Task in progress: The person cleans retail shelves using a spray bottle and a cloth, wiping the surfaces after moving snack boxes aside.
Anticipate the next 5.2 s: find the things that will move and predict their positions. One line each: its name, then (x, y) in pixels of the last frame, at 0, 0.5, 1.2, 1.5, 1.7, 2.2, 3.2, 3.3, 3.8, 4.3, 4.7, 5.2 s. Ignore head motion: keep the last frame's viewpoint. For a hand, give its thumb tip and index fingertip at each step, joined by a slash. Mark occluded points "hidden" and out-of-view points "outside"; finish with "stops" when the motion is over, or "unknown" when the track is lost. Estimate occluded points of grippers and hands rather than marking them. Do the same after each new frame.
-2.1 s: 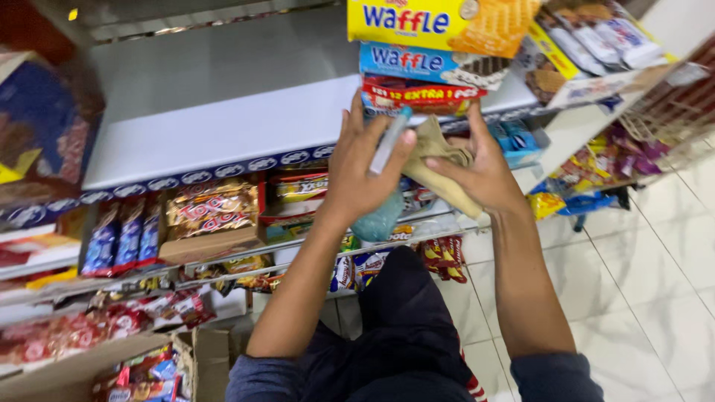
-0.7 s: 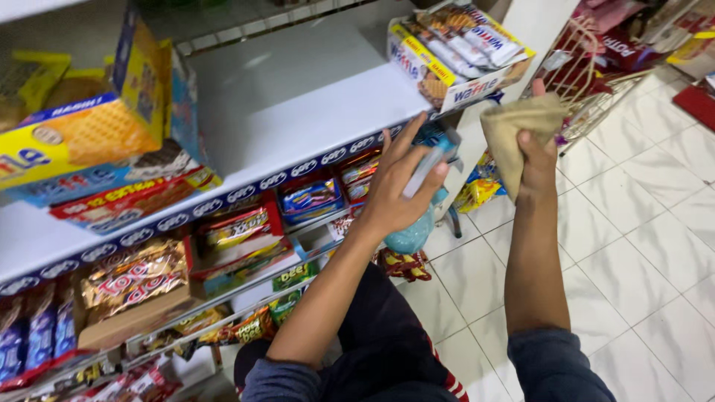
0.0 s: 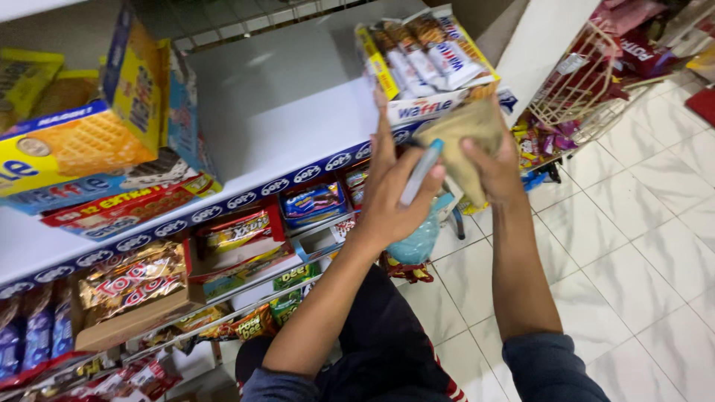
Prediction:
teal spray bottle: (416, 221) (291, 277) (266, 287) (330, 246) (367, 216) (368, 206) (359, 225) stops
beige cloth: (467, 145) (334, 200) (316, 204) (426, 171) (465, 174) (494, 169) (426, 91) (445, 70) (396, 107) (413, 58) (444, 77) (368, 80)
open white box of waffle bars: (425, 65) (266, 117) (208, 140) stops
left hand: (441, 170)/(434, 154) (297, 227)/(287, 210) (278, 242)/(264, 222) (359, 169)/(344, 174) (411, 122)/(388, 141) (410, 112)/(387, 127) (392, 186)/(380, 169) (393, 186)/(383, 166) (390, 186)/(380, 170) (391, 185)/(385, 165) (390, 187)/(381, 172) (390, 191)/(382, 170)
right hand: (464, 140)/(479, 101) (329, 200)/(353, 132) (314, 211)/(330, 144) (424, 171)/(436, 145) (466, 175)/(476, 154) (500, 168)/(505, 154) (463, 119)/(433, 100) (475, 97)/(449, 75) (431, 139)/(400, 126) (412, 93)/(404, 93) (463, 108)/(452, 91) (378, 117)/(369, 106)

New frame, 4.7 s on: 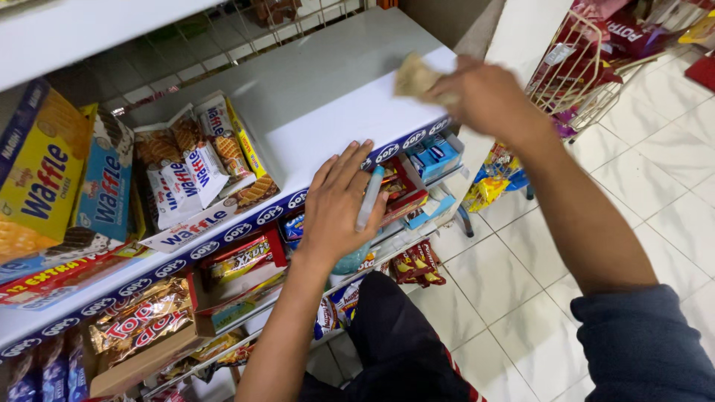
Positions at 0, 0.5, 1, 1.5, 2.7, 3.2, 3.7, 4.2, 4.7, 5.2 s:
teal spray bottle: (357, 237) (355, 240) (329, 265) (331, 266) (344, 257) (366, 246) (378, 249) (377, 250) (374, 252) (318, 284)
beige cloth: (421, 82) (348, 95) (388, 71) (285, 134) (383, 117) (386, 67) (433, 76) (350, 96) (451, 70) (291, 155)
left hand: (381, 196)/(370, 183) (381, 201)/(371, 180) (352, 230)/(340, 210) (350, 228)/(339, 210) (361, 224)/(349, 210) (385, 212)/(372, 196) (394, 210)/(387, 196) (393, 214)/(385, 197) (391, 217)/(384, 205) (324, 249)/(311, 233)
right hand: (445, 109)/(431, 94) (363, 129)/(353, 120) (407, 82)/(405, 65) (321, 164)/(296, 151) (423, 137)/(398, 125) (390, 101)/(379, 86) (460, 90)/(450, 79) (375, 133)/(364, 119) (476, 98)/(470, 81) (306, 188)/(290, 172)

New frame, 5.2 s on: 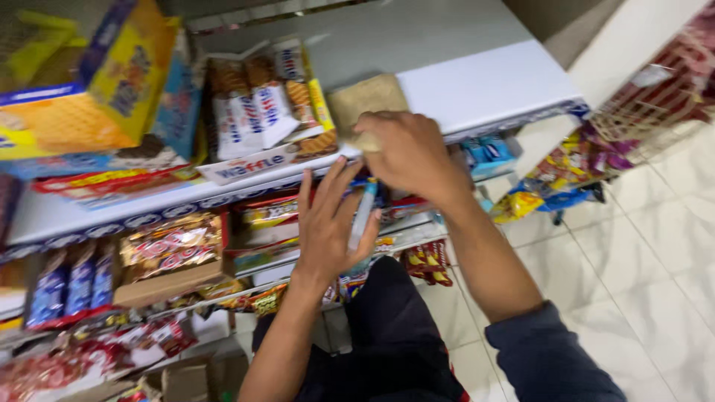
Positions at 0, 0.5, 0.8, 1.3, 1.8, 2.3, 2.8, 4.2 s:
teal spray bottle: (360, 243) (325, 251) (244, 262) (264, 261) (392, 229) (480, 207) (384, 260) (270, 261)
beige cloth: (366, 109) (384, 56) (384, 178) (355, 184) (483, 159) (558, 151) (425, 215) (340, 207)
stack of yellow, blue and red waffle boxes: (98, 106) (98, 106) (98, 106) (98, 106) (98, 106) (98, 106) (98, 106) (307, 83)
open white box of waffle bars: (266, 112) (266, 112) (266, 112) (299, 103) (457, 70) (569, 45) (561, 72) (561, 72)
left hand: (374, 211)/(365, 192) (328, 225)/(319, 209) (231, 232)/(224, 214) (273, 213)/(265, 200) (424, 178)/(420, 166) (531, 155)/(518, 138) (391, 228)/(394, 212) (263, 202)/(271, 193)
right hand: (372, 146)/(360, 127) (398, 81)/(387, 70) (414, 159)/(381, 127) (371, 171)/(362, 122) (510, 146)/(516, 90) (575, 137)/(627, 55) (428, 217)/(435, 143) (342, 191)/(365, 112)

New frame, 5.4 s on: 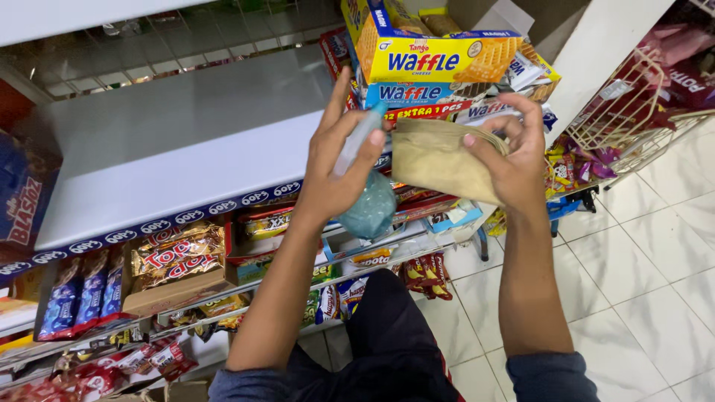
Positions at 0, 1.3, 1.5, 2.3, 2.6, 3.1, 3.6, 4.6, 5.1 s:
teal spray bottle: (366, 192) (253, 306) (151, 347) (55, 320) (99, 322) (241, 267) (160, 305) (75, 325) (32, 329)
beige cloth: (445, 160) (330, 236) (220, 275) (139, 274) (184, 265) (303, 218) (256, 250) (170, 163) (38, 169)
stack of yellow, blue and red waffle boxes: (422, 69) (392, 91) (392, 91) (392, 91) (392, 91) (392, 91) (392, 91) hidden hidden
yellow and blue chocolate bar box: outside outside outside outside (61, 146) (271, 104) (284, 101) stops
brown and blue chocolate bar box: (22, 195) (22, 195) (22, 195) (49, 201) (122, 190) (284, 156) (283, 149) stops
left hand: (381, 133)/(380, 127) (210, 288)/(246, 252) (63, 344)/(111, 292) outside (38, 272)/(71, 252) (228, 214)/(245, 208) (99, 254)/(126, 249) outside/(37, 266) (13, 263)/outside
right hand: (464, 139)/(502, 98) (313, 230)/(318, 209) (204, 259)/(200, 230) (67, 260)/(64, 213) (140, 236)/(137, 187) (290, 184)/(305, 139) (232, 235)/(247, 218) (153, 164)/(167, 130) (105, 190)/(67, 173)

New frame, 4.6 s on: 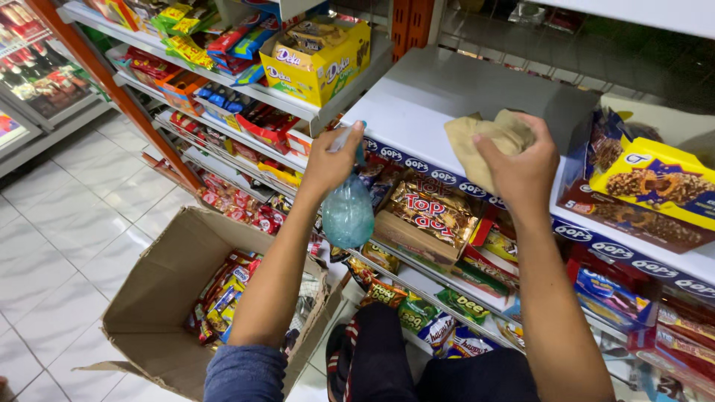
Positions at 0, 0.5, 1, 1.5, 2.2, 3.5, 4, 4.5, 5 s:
teal spray bottle: (347, 203) (336, 188) (330, 192) (327, 200) (330, 196) (330, 197) (331, 198) stops
beige cloth: (487, 145) (420, 99) (384, 107) (386, 122) (374, 93) (403, 81) (390, 114) (392, 104) (408, 77)
left hand: (360, 125)/(358, 153) (362, 145)/(355, 131) (357, 145)/(349, 134) (359, 150)/(350, 140) (360, 147)/(349, 142) (362, 149)/(349, 150) (362, 151)/(352, 149) (366, 151)/(353, 151) (364, 154)/(351, 156)
right hand: (478, 139)/(508, 121) (436, 136)/(433, 112) (388, 133)/(373, 111) (400, 146)/(383, 138) (398, 112)/(380, 101) (409, 79)/(415, 69) (424, 146)/(391, 129) (402, 140)/(390, 118) (414, 102)/(404, 97)

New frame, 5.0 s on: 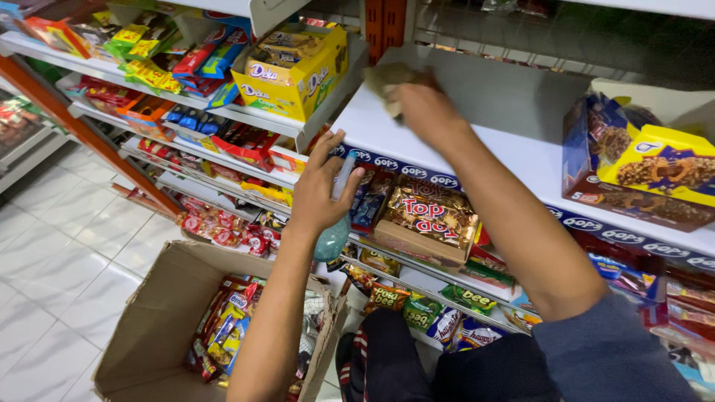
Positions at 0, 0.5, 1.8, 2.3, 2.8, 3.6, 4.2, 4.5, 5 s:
teal spray bottle: (334, 223) (340, 222) (524, 276) (439, 252) (353, 224) (335, 183) (439, 230) (425, 238) (499, 274)
beige cloth: (391, 85) (395, 101) (597, 277) (499, 251) (409, 221) (397, 193) (492, 249) (479, 252) (559, 297)
yellow and blue chocolate bar box: (657, 147) (657, 147) (657, 147) (533, 120) (403, 88) (370, 87) (501, 129) (484, 124) (485, 132)
brown and blue chocolate bar box: (628, 195) (628, 195) (628, 195) (505, 167) (393, 137) (373, 107) stops
left hand: (360, 170)/(346, 173) (365, 170)/(351, 169) (571, 232)/(563, 225) (474, 198)/(470, 184) (371, 165)/(368, 157) (323, 117)/(332, 109) (450, 200)/(450, 181) (448, 190)/(440, 177) (513, 237)/(500, 224)
right hand: (400, 109)/(389, 104) (385, 129)/(382, 122) (620, 284)/(689, 231) (504, 256)/(557, 188) (408, 223)/(441, 157) (390, 188)/(427, 97) (488, 243)/(557, 170) (476, 241)/(534, 167) (574, 291)/(612, 226)

